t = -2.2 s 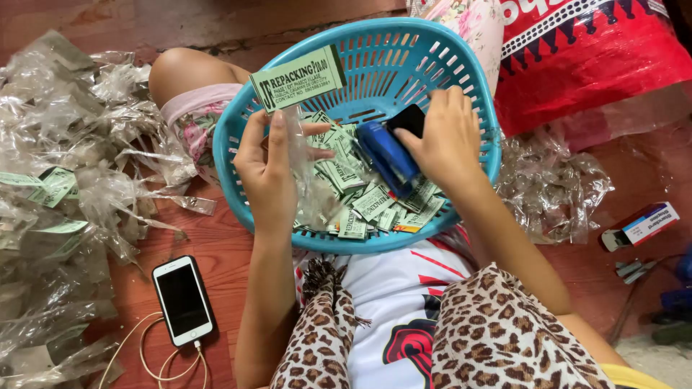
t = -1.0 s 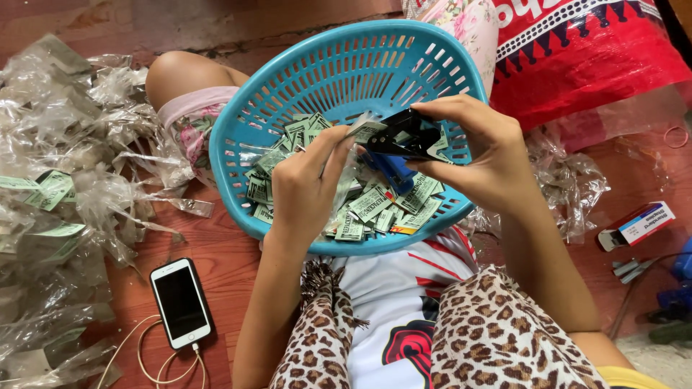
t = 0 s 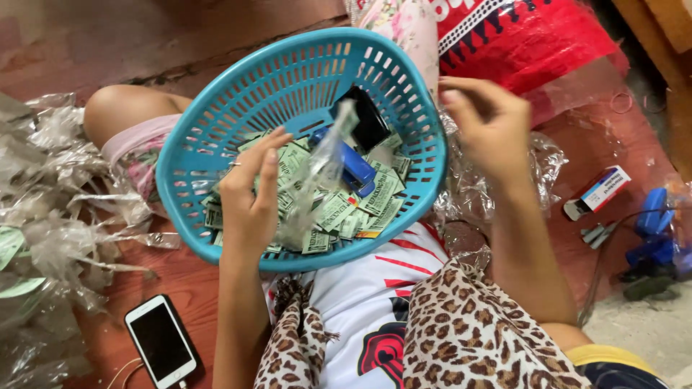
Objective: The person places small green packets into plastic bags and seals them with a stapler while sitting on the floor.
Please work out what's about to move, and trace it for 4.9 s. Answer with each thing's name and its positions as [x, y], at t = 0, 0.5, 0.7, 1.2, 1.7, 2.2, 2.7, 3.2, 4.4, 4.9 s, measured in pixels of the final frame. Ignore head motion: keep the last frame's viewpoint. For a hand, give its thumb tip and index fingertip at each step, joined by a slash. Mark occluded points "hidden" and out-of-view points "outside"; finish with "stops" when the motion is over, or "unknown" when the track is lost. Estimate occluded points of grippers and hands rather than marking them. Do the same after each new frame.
bunch of narrow clear plastic bags: hidden hidden hidden [524, 137] [539, 102] [315, 132] [208, 70] [369, 142] [321, 122] [314, 136]
left hand: [272, 152]/[292, 136] [255, 193]/[248, 183] [261, 182]/[256, 198] [282, 179]/[287, 149] [294, 151]/[319, 162] [320, 111]/[348, 121] [255, 83]/[266, 123] [398, 164]/[385, 208] [342, 143]/[352, 135] [317, 131]/[325, 107]
right hand: [445, 96]/[441, 82] [531, 135]/[536, 114] [484, 125]/[495, 116] [543, 116]/[540, 119] [595, 97]/[579, 101] [367, 188]/[372, 194] [417, 133]/[420, 164] [415, 18]/[410, 78] [334, 109]/[363, 101] [357, 143]/[380, 120]

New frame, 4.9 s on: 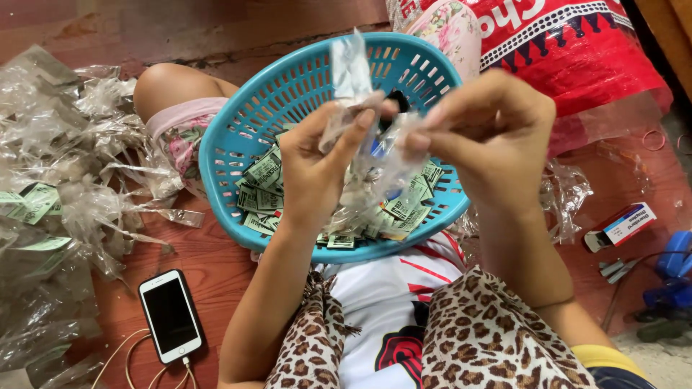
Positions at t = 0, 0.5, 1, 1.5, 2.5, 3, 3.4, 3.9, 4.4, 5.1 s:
clear plastic packet with green header label: [362, 194] [362, 194] [362, 194] [362, 194] [362, 194] [362, 194] [377, 171] [355, 150] [363, 140] [271, 118]
bunch of narrow clear plastic bags: [365, 124] [354, 130] [388, 134] [401, 145] [387, 157] [284, 145] [244, 122] [351, 172] [356, 178] [291, 158]
left hand: [370, 120]/[378, 99] [383, 129]/[361, 126] [376, 125]/[391, 115] [390, 141]/[397, 132] [397, 139]/[388, 111] [256, 98]/[262, 90] [218, 83]/[225, 73] [357, 118]/[358, 109] [334, 134]/[367, 108] [257, 104]/[264, 111]
right hand: [407, 136]/[433, 117] [377, 138]/[399, 129] [409, 156]/[428, 134] [419, 95]/[440, 84] [384, 119]/[403, 101] [427, 127]/[394, 94] [428, 140]/[424, 128] [369, 113]/[399, 97] [367, 99]/[423, 37] [359, 158]/[391, 156]

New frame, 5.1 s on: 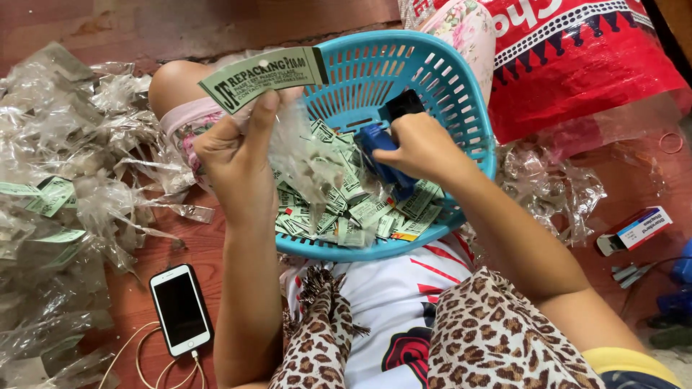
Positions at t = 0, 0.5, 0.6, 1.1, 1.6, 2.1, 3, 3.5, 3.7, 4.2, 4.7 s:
blue stapler: [384, 155] [487, 65] [476, 73] [464, 81] [409, 112] [376, 145] [415, 159] stops
clear plastic packet with green header label: [281, 117] [388, 150] [389, 149] [382, 144] [270, 97] [235, 117] [255, 116] stops
bunch of narrow clear plastic bags: [301, 157] hidden hidden hidden [304, 146] [267, 164] [277, 159] stops
bunch of narrow clear plastic bags: hidden hidden hidden hidden hidden hidden [393, 149] [352, 138] [328, 117] [357, 147] [359, 139]
left hand: [268, 103]/[275, 110] [371, 143]/[379, 125] [377, 133]/[379, 122] [392, 126]/[397, 116] [265, 91]/[294, 86] [236, 103]/[136, 65] [368, 141]/[390, 158] [351, 117]/[386, 120] [325, 99]/[358, 118] [385, 161]/[360, 122] [368, 137]/[390, 147]
right hand: [368, 157]/[400, 155] [505, 29]/[476, 37] [514, 25]/[458, 52] [496, 43]/[438, 63] [381, 94]/[408, 85] [358, 190]/[369, 160] [429, 209]/[449, 210] [407, 217]/[426, 226] [415, 225]/[432, 238] [562, 163]/[580, 150] [557, 171]/[557, 172]

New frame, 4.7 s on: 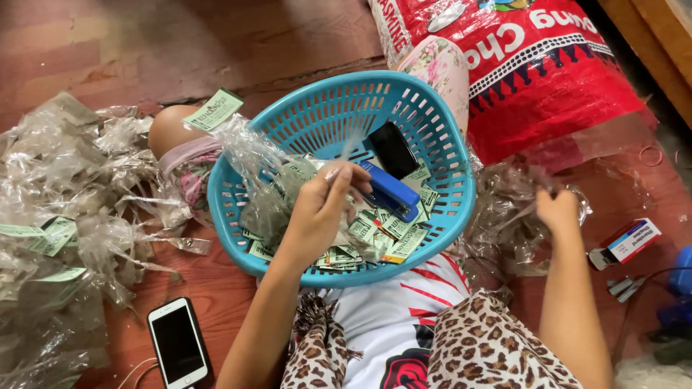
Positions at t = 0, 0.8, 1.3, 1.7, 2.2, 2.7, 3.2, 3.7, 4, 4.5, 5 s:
bunch of narrow clear plastic bags: [341, 173] [450, 154] [365, 160] [425, 172] [344, 152] [373, 176] [371, 176] [365, 176] [367, 177] [382, 179] [393, 195]
left hand: [348, 171]/[370, 178] [349, 157]/[369, 178] [270, 131]/[303, 145] [448, 214]/[424, 189] [362, 174]/[377, 161] [381, 171]/[404, 169] [376, 170]/[401, 162] [371, 159]/[365, 135] [370, 158]/[370, 156] [392, 168]/[399, 154] [379, 162]/[389, 171]
right hand: [540, 189]/[540, 190] [534, 132]/[514, 111] [447, 150]/[442, 153] [437, 150]/[443, 150] [580, 189]/[602, 186] [406, 118]/[415, 101] [403, 147]/[409, 118] [436, 174]/[431, 127] [450, 174]/[446, 164] [401, 166]/[416, 158] [421, 174]/[440, 166]

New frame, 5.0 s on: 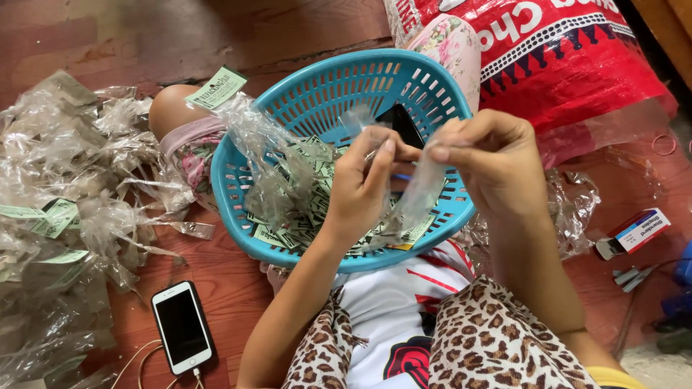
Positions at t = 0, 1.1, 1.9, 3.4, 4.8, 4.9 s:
blue stapler: [401, 178] [401, 178] [401, 178] [401, 178] [460, 106] [445, 111]
clear plastic packet with green header label: [252, 138] [252, 138] [255, 138] [314, 146] [382, 169] [384, 179]
bunch of narrow clear plastic bags: [405, 178] [410, 178] [238, 179] [317, 185] hidden hidden
left hand: [392, 143]/[401, 153] [407, 159]/[417, 157] [204, 148]/[215, 140] [333, 155]/[299, 163] [367, 173]/[379, 158] [377, 174]/[380, 171]
right hand: [436, 157]/[456, 148] [417, 145]/[438, 136] [231, 91]/[228, 35] [342, 106]/[374, 105] [484, 81]/[441, 93] [474, 80]/[424, 99]

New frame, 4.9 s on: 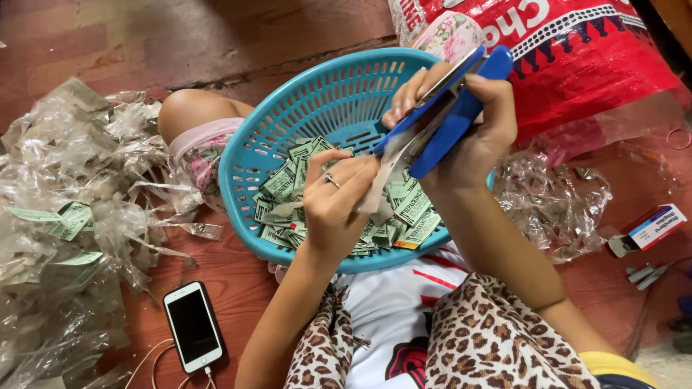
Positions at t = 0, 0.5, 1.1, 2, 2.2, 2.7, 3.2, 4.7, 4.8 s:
blue stapler: [446, 111] [448, 118] [480, 130] [404, 165] [396, 183] [417, 183] stops
clear plastic packet with green header label: [384, 182] [388, 207] [392, 191] [353, 176] [310, 160] [210, 152] [76, 140] stops
bunch of narrow clear plastic bags: hidden hidden hidden [363, 193] [325, 196] hidden hidden hidden hidden
bunch of narrow clear plastic bags: hidden hidden hidden hidden hidden [532, 196] [534, 178] [428, 118] [424, 111]
left hand: [378, 176]/[381, 172] [388, 209]/[392, 198] [384, 188]/[392, 171] [346, 170]/[344, 151] [302, 142]/[288, 128] unknown
right hand: [473, 81]/[423, 100] [473, 68]/[431, 119] [527, 96]/[458, 124] [369, 164]/[397, 146] [378, 183]/[387, 170] [527, 187]/[527, 177] [521, 172]/[520, 176] [562, 166]/[552, 175] [579, 164]/[582, 189]

